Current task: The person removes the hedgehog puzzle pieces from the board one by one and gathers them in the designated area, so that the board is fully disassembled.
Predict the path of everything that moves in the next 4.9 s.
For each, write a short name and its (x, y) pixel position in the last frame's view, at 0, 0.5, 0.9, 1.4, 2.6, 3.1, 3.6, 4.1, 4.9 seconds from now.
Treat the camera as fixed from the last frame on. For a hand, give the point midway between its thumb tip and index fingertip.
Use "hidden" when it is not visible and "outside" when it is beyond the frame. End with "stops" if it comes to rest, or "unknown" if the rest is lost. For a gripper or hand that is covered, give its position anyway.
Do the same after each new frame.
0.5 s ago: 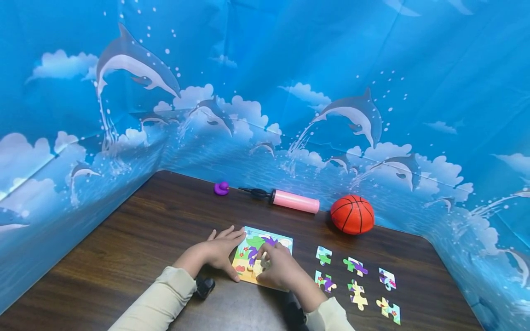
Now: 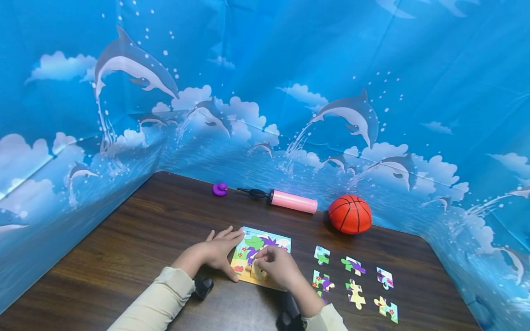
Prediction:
yellow puzzle edge piece with hedgehog feet: (258, 268) (287, 266) (343, 299) (358, 319) hidden hidden hidden hidden (354, 318)
right hand: (249, 263) (279, 254) (332, 283) (348, 304) (278, 273) (271, 274) (270, 263) (284, 265) unknown

